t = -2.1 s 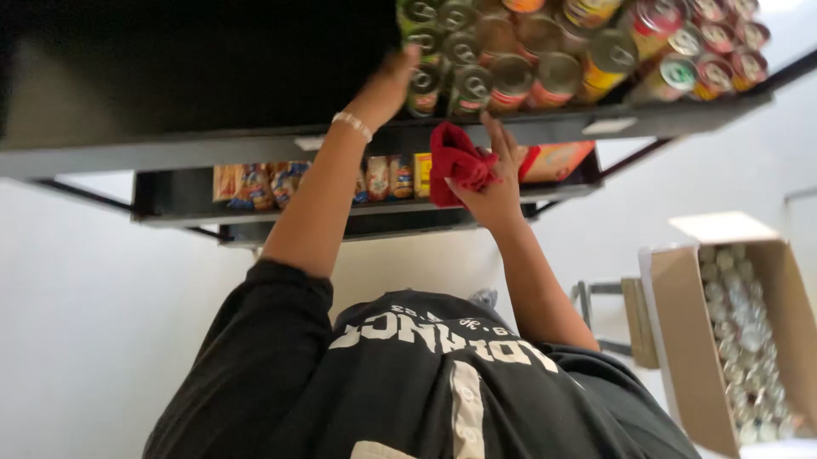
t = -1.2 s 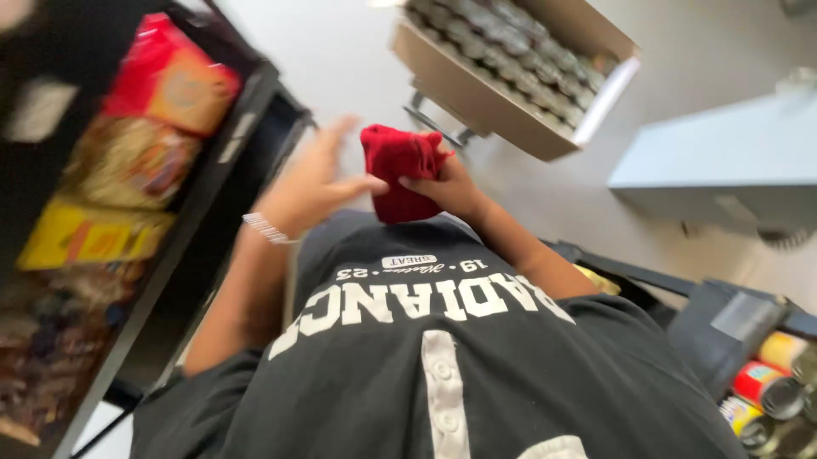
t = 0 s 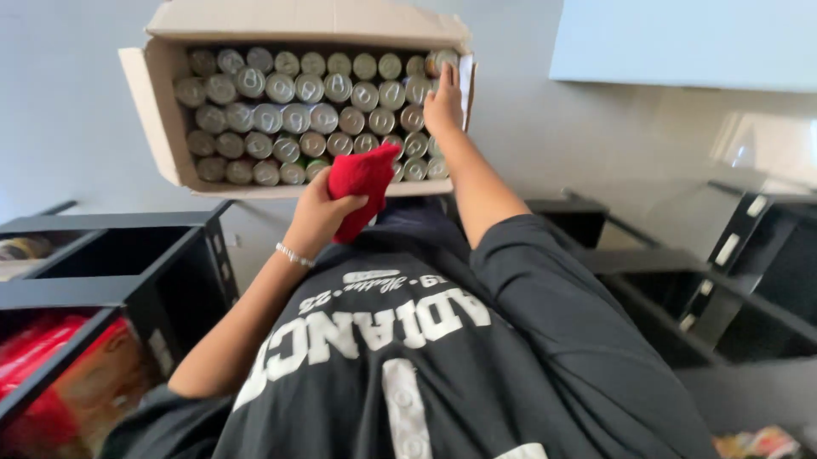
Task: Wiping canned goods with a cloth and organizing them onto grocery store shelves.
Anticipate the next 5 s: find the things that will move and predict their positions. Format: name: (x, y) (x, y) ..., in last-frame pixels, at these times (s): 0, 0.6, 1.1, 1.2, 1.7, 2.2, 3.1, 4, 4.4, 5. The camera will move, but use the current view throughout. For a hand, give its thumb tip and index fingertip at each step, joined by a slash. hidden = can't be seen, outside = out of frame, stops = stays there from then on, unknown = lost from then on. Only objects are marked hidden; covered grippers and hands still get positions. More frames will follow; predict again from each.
red cloth: (363, 186) (384, 159) (206, 227) (210, 257) (200, 451) outside outside outside outside outside
yellow and white can: (443, 62) (425, 60) (319, 189) (258, 294) outside outside outside outside outside outside
left hand: (363, 200)/(353, 173) (388, 174)/(372, 152) (226, 250)/(181, 206) (201, 277)/(204, 233) (133, 450)/(166, 416) outside outside outside outside outside
right hand: (432, 93)/(445, 61) (408, 62)/(444, 44) (326, 212)/(320, 162) (275, 309)/(249, 275) outside outside outside outside outside outside

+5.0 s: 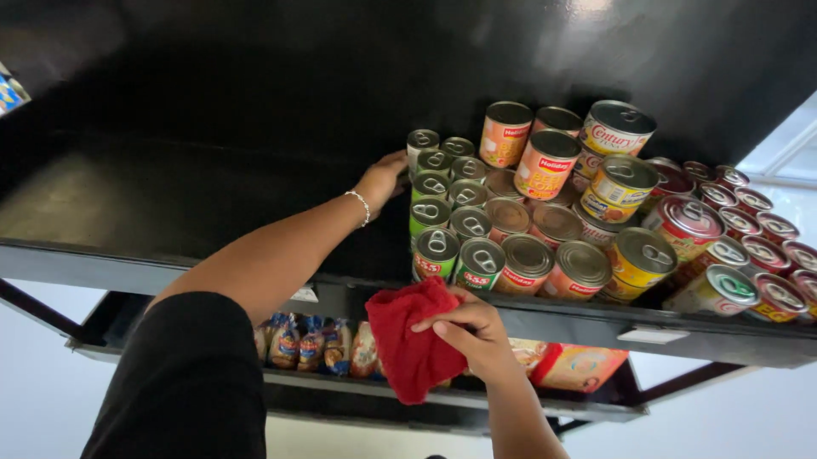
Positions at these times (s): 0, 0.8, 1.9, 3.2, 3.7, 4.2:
red cloth: (414, 337) (417, 337) (417, 410) outside hidden hidden
yellow and white can: (423, 150) (428, 151) (403, 166) hidden hidden hidden
left hand: (406, 157)/(413, 151) (431, 163)/(417, 148) (376, 444)/(396, 391) outside unknown
right hand: (436, 329)/(422, 327) (440, 333)/(426, 330) outside/(439, 405) unknown

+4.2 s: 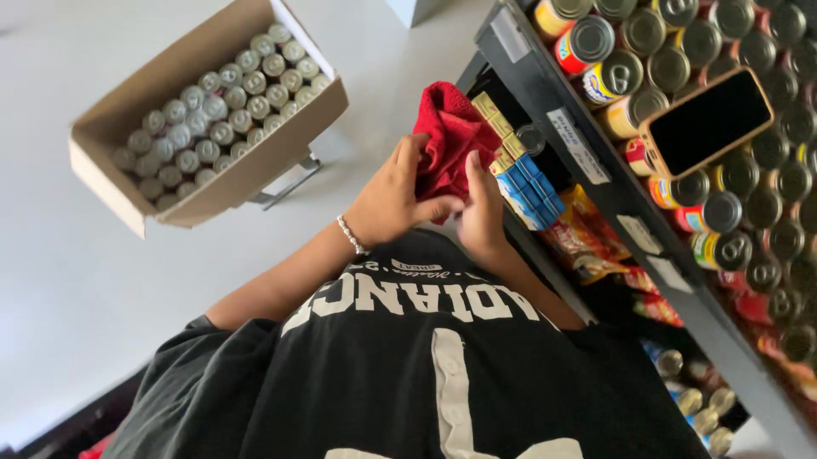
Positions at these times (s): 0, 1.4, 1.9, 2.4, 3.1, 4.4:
red cloth: (452, 143) (458, 179) (454, 171) (441, 172) (418, 138) (438, 166)
left hand: (453, 198)/(431, 141) (444, 160)/(455, 145) (452, 171)/(461, 157) (469, 143)/(476, 126) (427, 95)/(425, 87) (401, 83)/(405, 87)
right hand: (479, 154)/(450, 140) (498, 188)/(511, 176) (485, 163)/(486, 154) (448, 187)/(494, 153) (445, 186)/(459, 180) (518, 186)/(507, 181)

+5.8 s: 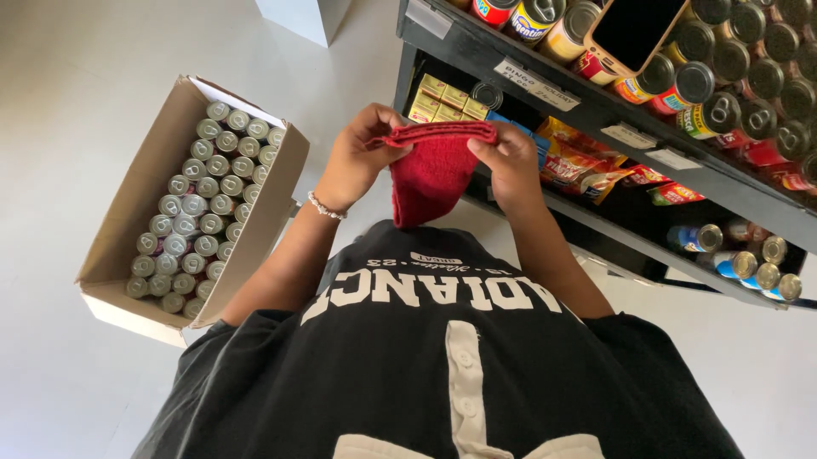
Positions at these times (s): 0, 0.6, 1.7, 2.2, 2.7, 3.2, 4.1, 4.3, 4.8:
red cloth: (431, 168) (428, 185) (459, 134) (504, 192) (521, 166) (566, 136) (599, 140) (590, 145) (569, 155)
left hand: (405, 151)/(399, 133) (461, 143)/(455, 128) (503, 203)/(507, 184) (539, 142)/(535, 138) (525, 105)/(532, 113) (558, 96)/(581, 84) (646, 49)/(656, 28) (663, 4)/outside (536, 88)/(540, 85)
right hand: (473, 143)/(475, 134) (443, 177)/(454, 134) (476, 169)/(465, 157) (513, 219)/(490, 188) (588, 107)/(648, 54) (634, 159)/(645, 109) (614, 170)/(631, 126) (609, 170)/(621, 135) (594, 174)/(592, 138)

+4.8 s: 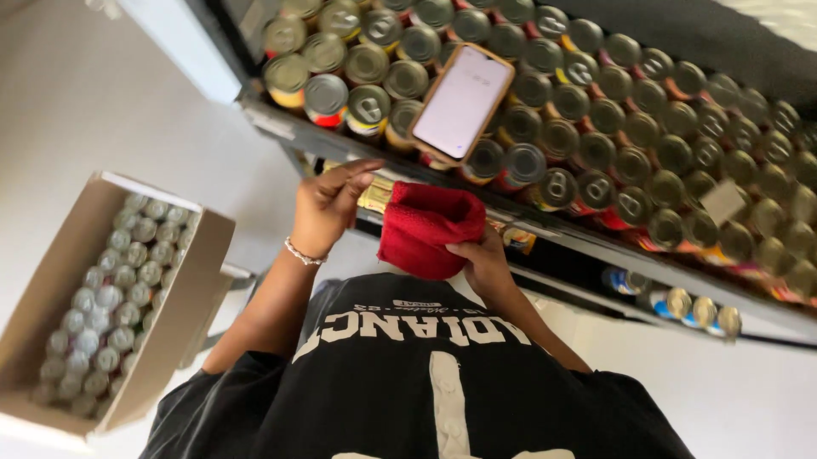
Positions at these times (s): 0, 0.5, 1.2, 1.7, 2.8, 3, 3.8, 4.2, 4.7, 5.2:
red cloth: (430, 229) (330, 244) (70, 417) outside outside outside outside outside outside outside
dark blue and red can: hidden hidden hidden hidden hidden (51, 379) outside outside outside outside
left hand: (365, 178)/(372, 173) (275, 251)/(285, 234) (57, 427)/(51, 409) outside outside outside outside outside outside outside
right hand: (453, 247)/(453, 210) (357, 244)/(334, 217) (70, 392)/(53, 394) outside (60, 401)/(56, 389) (89, 373)/(83, 368) outside outside outside outside

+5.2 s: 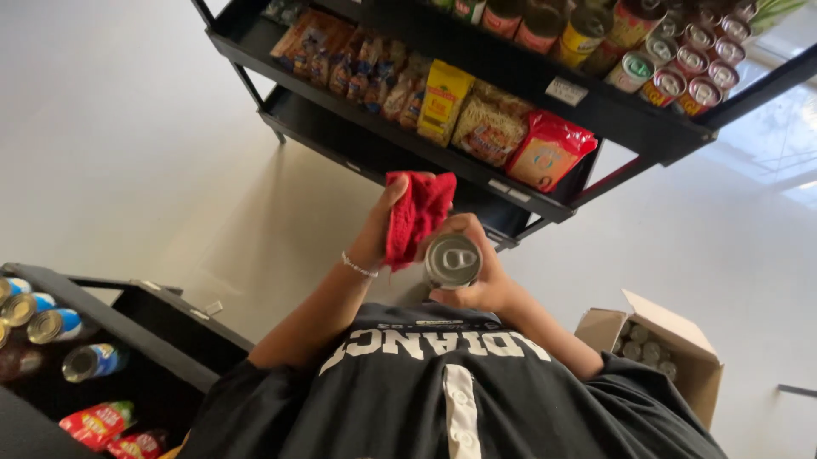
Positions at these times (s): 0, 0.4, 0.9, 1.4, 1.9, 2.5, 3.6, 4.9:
red cloth: (416, 214) (396, 164) (324, 67) outside outside (402, 42) (622, 332) (704, 365)
dark blue and red can: (452, 260) (422, 142) (401, 38) outside outside outside hidden hidden
left hand: (403, 175)/(433, 181) (398, 131)/(414, 137) (329, 60)/(330, 22) outside outside (405, 18)/(415, 7) (651, 324)/(657, 336) (724, 404)/(727, 412)
right hand: (436, 296)/(440, 238) (413, 184)/(424, 120) (403, 73)/(418, 11) outside (377, 18)/outside (395, 74)/(434, 48) (613, 362)/(610, 360) (678, 396)/(684, 419)

